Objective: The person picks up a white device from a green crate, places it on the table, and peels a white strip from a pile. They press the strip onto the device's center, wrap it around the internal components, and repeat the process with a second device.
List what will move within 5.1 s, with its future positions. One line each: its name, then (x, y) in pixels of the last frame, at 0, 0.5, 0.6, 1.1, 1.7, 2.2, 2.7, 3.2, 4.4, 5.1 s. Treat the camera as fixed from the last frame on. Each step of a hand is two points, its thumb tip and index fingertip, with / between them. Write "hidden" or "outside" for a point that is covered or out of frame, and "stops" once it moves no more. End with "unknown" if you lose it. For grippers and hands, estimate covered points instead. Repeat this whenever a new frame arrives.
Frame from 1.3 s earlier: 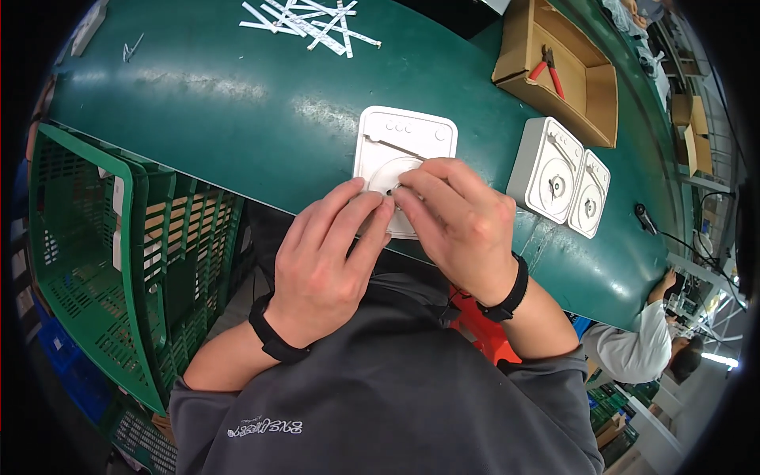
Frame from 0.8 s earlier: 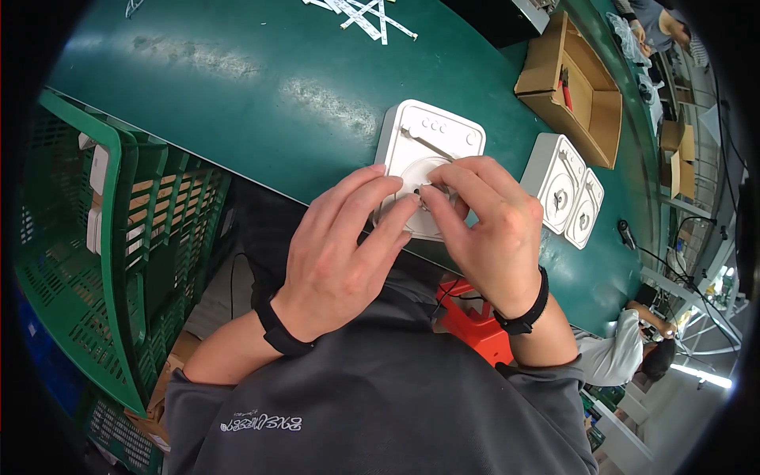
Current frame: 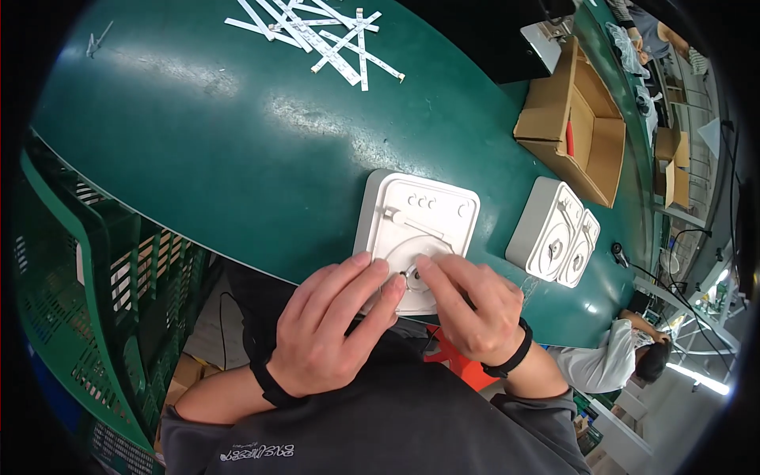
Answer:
white square CD-player device: (418, 242) (420, 243) (421, 245) (409, 241) (408, 239) (405, 238) (412, 239) (417, 240) (403, 237) (389, 235)
left hand: (385, 309)/(394, 281) (377, 313)/(403, 286) (378, 311)/(405, 282) (370, 303)/(383, 257) (374, 299)/(400, 267) (371, 297)/(384, 251) (377, 272)/(361, 207) (384, 273)/(378, 212) (374, 303)/(397, 262) (359, 259)/(345, 171)
right hand: (450, 289)/(423, 259) (452, 292)/(434, 257) (456, 291)/(443, 253) (445, 295)/(434, 259) (411, 303)/(426, 267) (401, 313)/(414, 280) (411, 264)/(430, 259) (419, 264)/(443, 259) (405, 308)/(427, 275) (398, 304)/(419, 270)

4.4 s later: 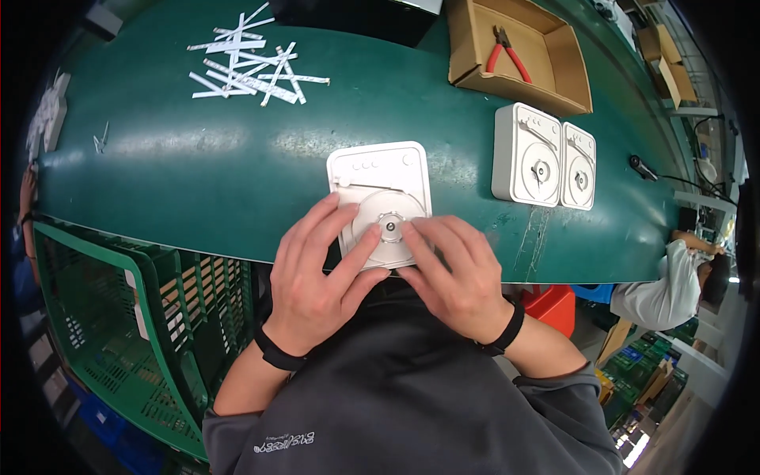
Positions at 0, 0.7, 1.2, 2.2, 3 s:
white square CD-player device: (381, 204) (370, 206) (375, 202) (379, 187) (438, 230)
left hand: (378, 271)/(376, 224) (352, 234)/(315, 166) (349, 223)/(311, 151) (336, 187)/(318, 141) (327, 232)/(337, 207)
right hand: (410, 270)/(408, 229) (405, 269)/(403, 228) (394, 252)/(430, 189) (385, 240)/(425, 173) (423, 290)/(510, 196)

